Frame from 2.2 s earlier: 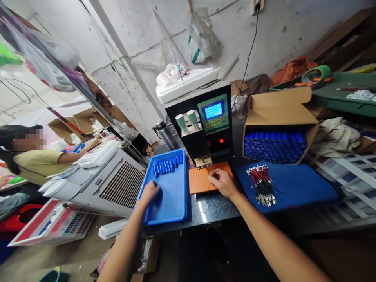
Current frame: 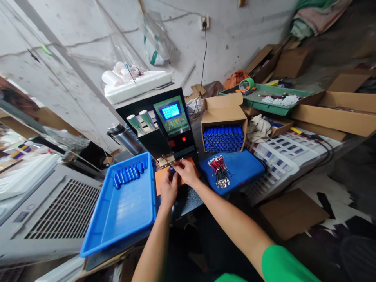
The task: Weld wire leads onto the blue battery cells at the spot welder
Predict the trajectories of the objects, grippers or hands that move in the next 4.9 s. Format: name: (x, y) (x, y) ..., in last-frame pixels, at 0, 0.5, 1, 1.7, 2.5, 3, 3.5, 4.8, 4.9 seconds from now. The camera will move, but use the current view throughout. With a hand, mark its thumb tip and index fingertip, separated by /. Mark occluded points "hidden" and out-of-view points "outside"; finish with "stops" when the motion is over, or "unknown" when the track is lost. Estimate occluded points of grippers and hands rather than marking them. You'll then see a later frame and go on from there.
blue battery cell: (172, 172) (172, 173) (173, 172) (176, 171) (176, 168) (178, 176) (168, 173) (172, 172) (172, 173)
red and black wire lead: (175, 166) (175, 166) (177, 166) (179, 172) (176, 175) (182, 168) (180, 167) (174, 167) (174, 167)
left hand: (177, 172)/(176, 168) (177, 172)/(177, 169) (178, 172)/(177, 168) (175, 183)/(175, 180) (174, 181)/(176, 178) (180, 178)/(177, 168) (176, 173)/(173, 170) stops
right hand: (174, 165)/(174, 166) (173, 165)/(174, 166) (176, 166)/(177, 167) (178, 167)/(182, 171) (177, 174)/(179, 176) (182, 165)/(184, 169) (182, 163)/(185, 168) (174, 166)/(175, 169) (174, 166)/(175, 169)

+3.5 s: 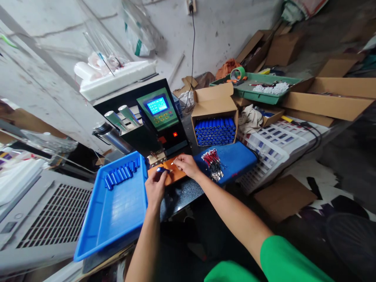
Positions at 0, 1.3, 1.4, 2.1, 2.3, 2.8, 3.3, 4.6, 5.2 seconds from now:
blue battery cell: (159, 172) (164, 170) (164, 171) (164, 170) (164, 170) (164, 170) (165, 171) (227, 116) (227, 117)
red and black wire lead: (171, 164) (165, 165) (165, 165) (166, 164) (166, 164) (166, 164) (169, 170) (231, 110) hidden
right hand: (173, 161)/(176, 165) (166, 164)/(167, 167) (165, 164)/(166, 167) (165, 164)/(164, 166) (165, 164)/(165, 166) (165, 164)/(165, 165) (168, 170)/(168, 172) (228, 119)/(228, 111) (230, 122)/(227, 111)

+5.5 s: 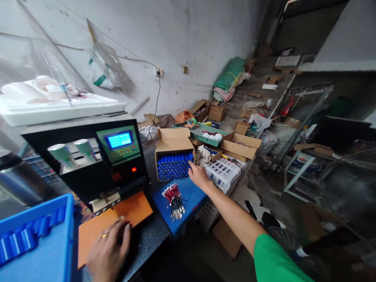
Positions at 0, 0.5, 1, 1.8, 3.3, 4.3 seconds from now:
red and black wire lead: hidden hidden hidden (182, 191) (187, 182) (121, 250)
left hand: (129, 225)/(124, 220) (127, 228)/(124, 224) (126, 230)/(124, 227) (128, 232)/(128, 225) (131, 227)/(130, 222) outside/(123, 276)
right hand: (190, 169)/(188, 162) (175, 163)/(180, 153) (172, 160)/(178, 155) (181, 188)/(183, 191) (186, 177)/(187, 180) (119, 266)/(122, 267)

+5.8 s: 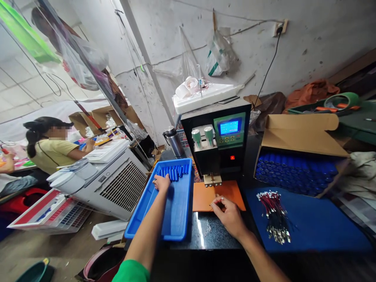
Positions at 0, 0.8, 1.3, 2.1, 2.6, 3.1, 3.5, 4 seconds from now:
red and black wire lead: (215, 197) (214, 196) (215, 194) (215, 194) (214, 196) (206, 199) (213, 198) (217, 198)
handful of blue battery cells: (161, 173) (162, 172) (163, 172) (159, 172) (163, 181) (191, 196) (199, 197) (196, 199)
left hand: (167, 174)/(156, 175) (169, 172)/(160, 172) (170, 173)/(163, 172) (166, 169)/(163, 169) (163, 178)/(163, 177) (199, 196)/(193, 187) (208, 201)/(202, 192) (208, 197)/(203, 192)
right hand: (212, 202)/(213, 207) (212, 201)/(213, 206) (212, 200)/(213, 205) (213, 198)/(212, 203) (212, 199)/(212, 203) (198, 203)/(201, 208) (202, 206)/(203, 210) (211, 203)/(212, 205)

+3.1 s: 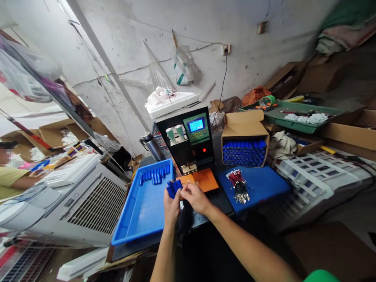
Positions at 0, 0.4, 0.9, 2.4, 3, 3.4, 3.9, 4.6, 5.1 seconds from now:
red and black wire lead: (186, 186) (191, 185) (194, 183) (202, 181) (202, 181) (203, 182) (200, 180) (196, 172) (195, 172)
handful of blue battery cells: (174, 188) (180, 187) (178, 189) (181, 169) stops
blue battery cell: hidden hidden hidden hidden hidden (179, 179) (188, 180) (193, 176) (192, 177)
left hand: (181, 187)/(175, 182) (189, 189)/(183, 184) (188, 186)/(184, 184) (187, 168)/(182, 165) (188, 170)/(178, 164) (183, 176)/(177, 176) (194, 180)/(191, 176) (196, 178)/(195, 172) (196, 177)/(194, 172)
right hand: (180, 191)/(183, 195) (184, 193)/(185, 196) (190, 188)/(192, 190) (204, 178)/(205, 180) (204, 178)/(205, 181) (204, 179)/(205, 181) (204, 176)/(205, 178) (195, 170)/(195, 173) (196, 170)/(195, 172)

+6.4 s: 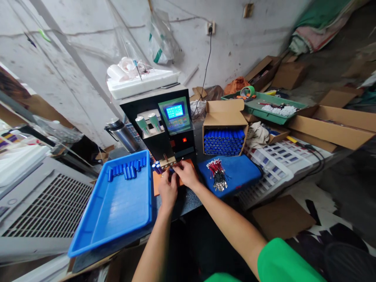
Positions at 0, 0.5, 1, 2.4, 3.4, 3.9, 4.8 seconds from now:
red and black wire lead: (173, 166) (176, 171) (178, 173) (177, 175) (181, 170) (180, 172) hidden
blue battery cell: (171, 172) (171, 173) (174, 172) (174, 170) (179, 175) (171, 176) (171, 170)
left hand: (175, 173)/(173, 167) (175, 173)/(174, 168) (169, 177)/(168, 172) (176, 184)/(177, 175) (181, 188)/(183, 177) (175, 178)/(173, 172) (175, 172)/(174, 168)
right hand: (174, 166)/(174, 168) (175, 171)/(177, 175) (176, 171)/(179, 174) (178, 171)/(180, 173) (179, 165)/(183, 169) (182, 163)/(184, 167) unknown

